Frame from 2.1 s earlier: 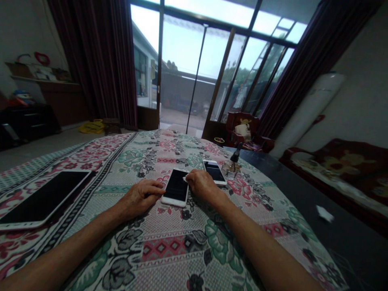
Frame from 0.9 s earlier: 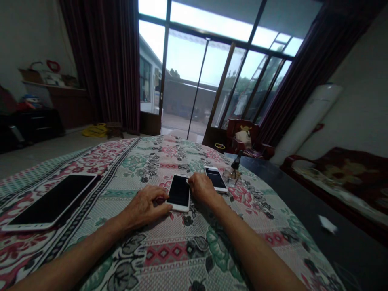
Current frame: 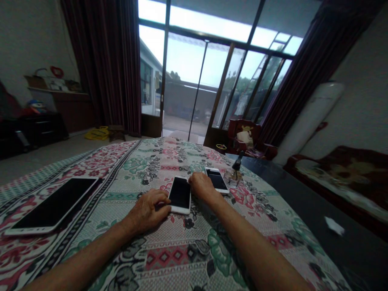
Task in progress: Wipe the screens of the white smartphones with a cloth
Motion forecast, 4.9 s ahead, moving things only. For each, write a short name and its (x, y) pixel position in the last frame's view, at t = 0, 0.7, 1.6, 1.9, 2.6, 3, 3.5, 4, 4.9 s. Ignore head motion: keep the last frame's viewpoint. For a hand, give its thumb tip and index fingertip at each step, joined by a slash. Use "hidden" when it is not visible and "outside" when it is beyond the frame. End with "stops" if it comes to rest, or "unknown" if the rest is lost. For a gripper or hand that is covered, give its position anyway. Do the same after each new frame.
small white wiping cloth: (189, 181) (189, 179) (189, 180) (187, 178) (188, 178) (177, 177) (183, 177) (187, 177) (179, 175)
right hand: (195, 184)/(192, 185) (194, 182)/(191, 184) (194, 182)/(191, 185) (191, 181)/(188, 180) (192, 182)/(189, 181) (184, 179)/(180, 180) (189, 179)/(185, 180) (190, 180)/(187, 180) (183, 175)/(181, 179)

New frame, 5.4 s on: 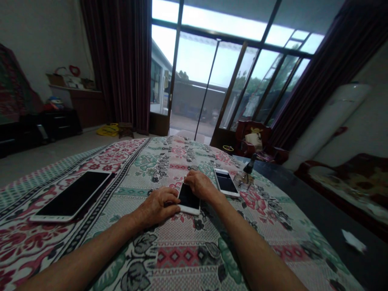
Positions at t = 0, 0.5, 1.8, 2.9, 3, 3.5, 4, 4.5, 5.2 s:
small white wiping cloth: (185, 180) (183, 175) (180, 180) (181, 182) (180, 185) (184, 179) (178, 189) (185, 183) (188, 179)
right hand: (187, 181)/(186, 186) (186, 175)/(185, 180) (184, 180)/(181, 185) (186, 181)/(182, 185) (185, 184)/(181, 187) (188, 178)/(185, 179) (183, 189)/(180, 192) (191, 183)/(187, 186) (193, 180)/(189, 183)

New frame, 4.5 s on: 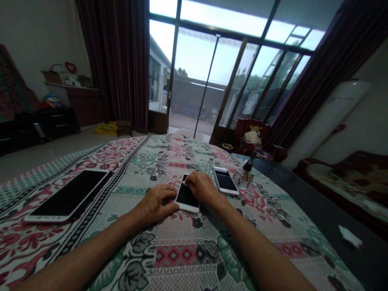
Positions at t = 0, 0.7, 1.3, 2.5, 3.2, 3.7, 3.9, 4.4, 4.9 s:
small white wiping cloth: (184, 182) (187, 177) (189, 183) (193, 178) (193, 184) (193, 188) (193, 187) (186, 194) (188, 194)
left hand: (177, 204)/(180, 199) (177, 204)/(180, 200) (177, 204)/(181, 200) (177, 204)/(179, 197) (177, 204)/(181, 198) (182, 206)/(179, 193) (189, 211)/(177, 187) (174, 214)/(173, 189) (172, 213)/(169, 188)
right hand: (190, 182)/(186, 184) (192, 178)/(188, 181) (196, 185)/(189, 187) (198, 180)/(192, 182) (199, 189)/(191, 187) (199, 193)/(191, 191) (199, 191)/(191, 189) (189, 197)/(184, 198) (192, 200)/(185, 199)

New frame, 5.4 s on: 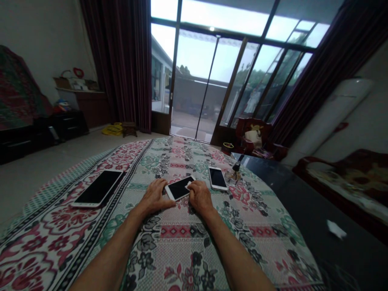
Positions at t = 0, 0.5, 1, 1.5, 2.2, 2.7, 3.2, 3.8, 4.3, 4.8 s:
small white wiping cloth: (189, 186) (174, 188) (185, 181) (177, 184) (170, 187) (179, 181) (169, 188) (168, 185) (168, 184) (171, 193)
left hand: (172, 203)/(170, 185) (172, 201)/(169, 186) (172, 201)/(169, 186) (171, 201)/(169, 186) (172, 201)/(171, 185) (171, 201)/(170, 186) (169, 200)/(170, 187) (170, 200)/(169, 187) (170, 200)/(169, 185) (166, 197)/(170, 188)
right hand: (192, 190)/(186, 190) (179, 194)/(173, 192) (189, 187)/(185, 184) (181, 191)/(175, 187) (177, 191)/(172, 191) (185, 186)/(178, 185) (176, 191)/(170, 192) (175, 190)/(168, 191) (174, 185)/(168, 187) (177, 197)/(170, 198)

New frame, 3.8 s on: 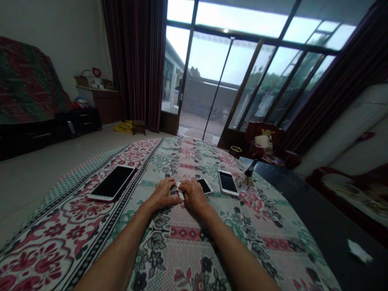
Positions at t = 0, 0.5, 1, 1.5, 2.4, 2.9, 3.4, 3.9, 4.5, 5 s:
small white wiping cloth: (178, 185) (178, 184) (181, 193) (179, 185) (180, 191) (194, 190) (180, 195) (196, 192) (199, 192) (187, 195)
left hand: (179, 200)/(178, 187) (179, 200)/(178, 185) (176, 197)/(180, 188) (175, 195)/(181, 189) (175, 194)/(181, 189) (176, 192)/(182, 188) stops
right hand: (185, 190)/(178, 191) (184, 186)/(178, 187) (187, 198)/(180, 199) (184, 189)/(178, 190) (185, 198)/(178, 197) (200, 195)/(192, 194) (184, 203)/(178, 202) (201, 198)/(194, 197) (203, 198)/(197, 197) (190, 205)/(185, 204)

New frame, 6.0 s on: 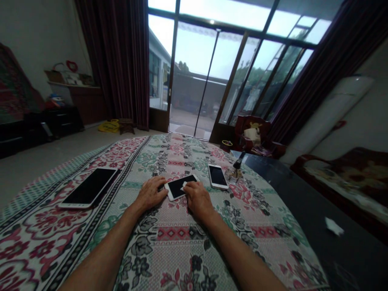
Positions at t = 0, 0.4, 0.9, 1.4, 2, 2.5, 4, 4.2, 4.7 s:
small white wiping cloth: (184, 186) (186, 184) (184, 183) (177, 188) (187, 181) (184, 180) (176, 185) (190, 179) (171, 184)
right hand: (188, 192)/(182, 192) (190, 192)/(183, 187) (188, 191)/(182, 186) (180, 197)/(174, 195) (188, 188)/(185, 187) (185, 188)/(183, 187) (179, 194)/(174, 191) (192, 186)/(186, 184) (176, 194)/(170, 189)

